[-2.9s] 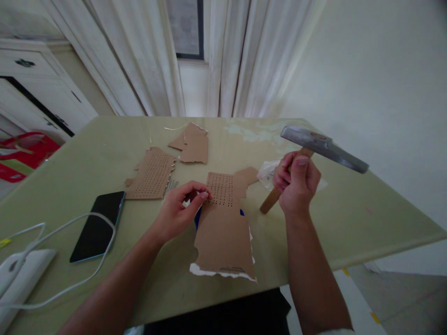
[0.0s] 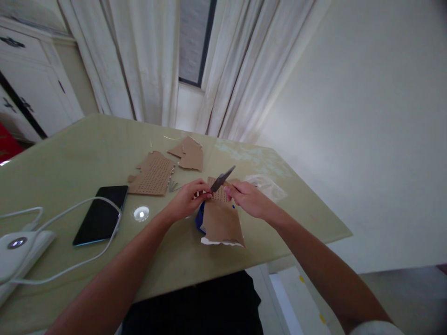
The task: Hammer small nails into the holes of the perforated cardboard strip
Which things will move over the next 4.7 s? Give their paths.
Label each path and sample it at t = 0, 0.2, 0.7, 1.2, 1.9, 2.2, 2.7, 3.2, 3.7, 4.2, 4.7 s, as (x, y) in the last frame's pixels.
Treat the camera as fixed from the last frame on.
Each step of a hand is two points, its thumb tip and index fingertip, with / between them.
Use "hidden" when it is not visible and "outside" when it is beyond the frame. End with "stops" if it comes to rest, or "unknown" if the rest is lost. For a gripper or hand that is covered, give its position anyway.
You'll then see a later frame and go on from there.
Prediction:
hammer with wooden handle: (227, 183) (231, 179) (223, 193) (227, 177) (231, 180) (230, 182) (230, 183) (231, 183) (225, 188) (227, 184) (277, 163)
perforated cardboard strip with torn white edge: (222, 214) (222, 214) (224, 213) (224, 212) (226, 212) (228, 209) (229, 209) (229, 208) (228, 209) (228, 208) (228, 195)
left hand: (211, 194)/(213, 198) (212, 195)/(213, 198) (215, 205)/(215, 193) (213, 199)/(212, 197) (212, 197)/(216, 200) (216, 203)/(217, 198) (218, 204)/(216, 194) (218, 203)/(217, 194) (217, 203)/(217, 194) (218, 202)/(217, 188) (216, 196)/(213, 171)
right hand: (224, 184)/(231, 199) (225, 183)/(231, 198) (222, 194)/(229, 208) (224, 178)/(230, 194) (227, 182)/(233, 197) (227, 184)/(234, 199) (228, 186)/(234, 200) (227, 187)/(233, 200) (222, 191)/(230, 204) (225, 185)/(232, 198) (277, 160)/(267, 171)

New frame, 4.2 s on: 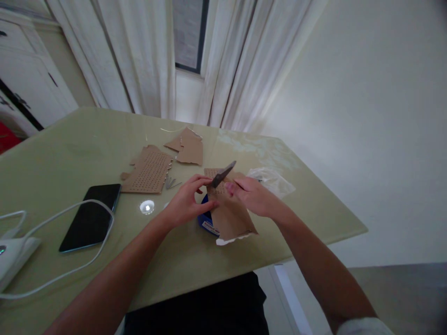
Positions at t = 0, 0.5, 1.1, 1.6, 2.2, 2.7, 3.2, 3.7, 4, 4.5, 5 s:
hammer with wooden handle: (228, 181) (285, 155) (279, 159) (280, 158) (278, 160) (278, 159) (276, 158) stops
perforated cardboard strip with torn white edge: (229, 207) (228, 194) (228, 191) (223, 206) stops
small metal nail: hidden hidden hidden hidden hidden hidden (186, 174) (209, 191) (213, 191) stops
left hand: (217, 201)/(216, 184) (215, 194)/(210, 166) (213, 196)/(214, 176) (207, 189)/(207, 178) (206, 186)/(204, 178) (177, 184)/(176, 186) (186, 176)/(185, 175) (207, 186)/(209, 186) (209, 188)/(213, 188) stops
right hand: (225, 181)/(233, 196) (286, 151)/(273, 164) (276, 160)/(266, 172) (276, 159)/(265, 170) (277, 160)/(265, 171) (276, 160)/(264, 171) (274, 160)/(263, 171) (273, 160)/(262, 171) (272, 160)/(261, 171) stops

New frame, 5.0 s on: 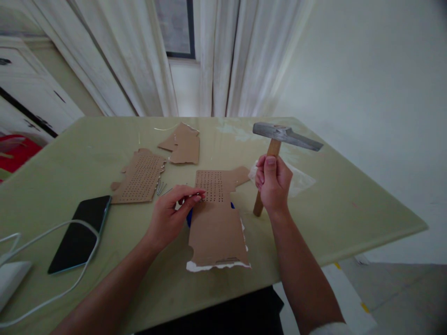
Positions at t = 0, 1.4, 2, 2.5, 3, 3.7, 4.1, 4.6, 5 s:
hammer with wooden handle: (274, 150) (272, 151) (247, 160) (217, 180) (215, 181) (218, 182) (221, 183) (231, 180) (235, 180)
right hand: (269, 154)/(258, 168) (267, 156)/(258, 169) (243, 165)/(242, 180) (223, 189)/(234, 210) (221, 186)/(237, 207) (223, 187)/(239, 210) (225, 189)/(239, 211) (234, 186)/(246, 207) (238, 185)/(249, 206)

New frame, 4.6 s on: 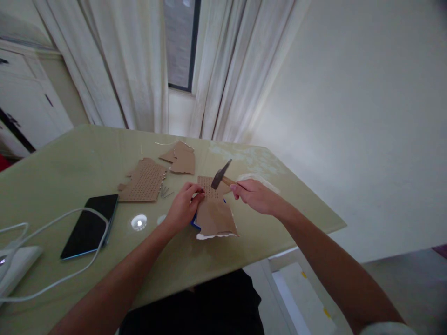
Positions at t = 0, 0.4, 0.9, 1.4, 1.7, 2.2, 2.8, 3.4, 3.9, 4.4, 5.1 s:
hammer with wooden handle: (228, 181) (230, 182) (227, 181) (223, 183) (223, 185) (222, 186) (220, 176) (215, 181) (220, 177) (216, 185) (241, 160)
left hand: (202, 193)/(203, 196) (203, 193)/(204, 196) (203, 193)/(203, 194) (201, 192)/(202, 195) (201, 192)/(201, 195) (200, 191)/(201, 194) (201, 194)/(204, 195) (202, 195)/(204, 196) (202, 195)/(204, 197) (207, 201)/(202, 187) (203, 188)/(197, 181)
right hand: (230, 185)/(237, 200) (232, 185)/(238, 199) (228, 185)/(234, 198) (225, 186)/(230, 199) (225, 189)/(230, 202) (224, 189)/(229, 202) (223, 180)/(230, 194) (219, 182)/(228, 196) (221, 183)/(229, 196) (219, 190)/(227, 202) (239, 164)/(238, 177)

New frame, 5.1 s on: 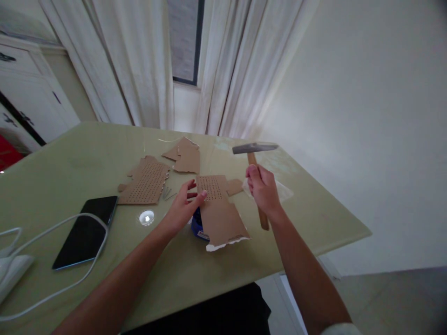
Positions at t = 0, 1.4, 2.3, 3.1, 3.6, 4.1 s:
hammer with wooden handle: (252, 160) (276, 166) stops
perforated cardboard strip with torn white edge: (220, 212) (219, 221) (224, 224) stops
left hand: (208, 192)/(201, 182) (206, 191)/(207, 199) (216, 197)/(213, 206) (216, 196)/(210, 206) (193, 186)/(195, 197) (186, 198)/(183, 201)
right hand: (249, 164)/(248, 179) (271, 168)/(261, 175) (271, 169)/(261, 176) stops

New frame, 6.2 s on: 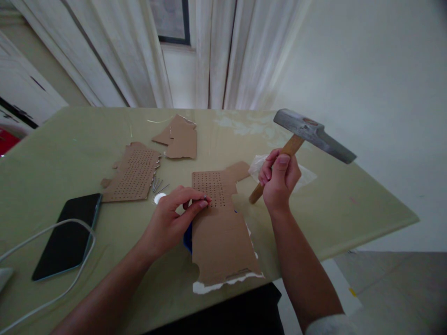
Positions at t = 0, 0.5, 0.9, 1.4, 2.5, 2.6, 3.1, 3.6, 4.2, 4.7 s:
hammer with wooden handle: (293, 146) (292, 146) (292, 146) (281, 149) (223, 196) (230, 188) (229, 196) (234, 187) (227, 201) (249, 167)
left hand: (204, 200)/(208, 202) (204, 200)/(208, 203) (204, 200)/(209, 203) (205, 200)/(209, 204) (207, 202)/(211, 204) (207, 201)/(213, 203) (208, 203)/(213, 205) (210, 207)/(213, 206) (216, 220)/(213, 200) (205, 199)/(206, 183)
right hand: (285, 152)/(270, 161) (284, 153)/(270, 162) (285, 152)/(270, 161) (270, 155)/(262, 169) (232, 205)/(248, 226) (232, 201)/(248, 223) (236, 204)/(251, 226) (235, 198)/(250, 221) (232, 208)/(246, 227) (246, 179)/(254, 195)

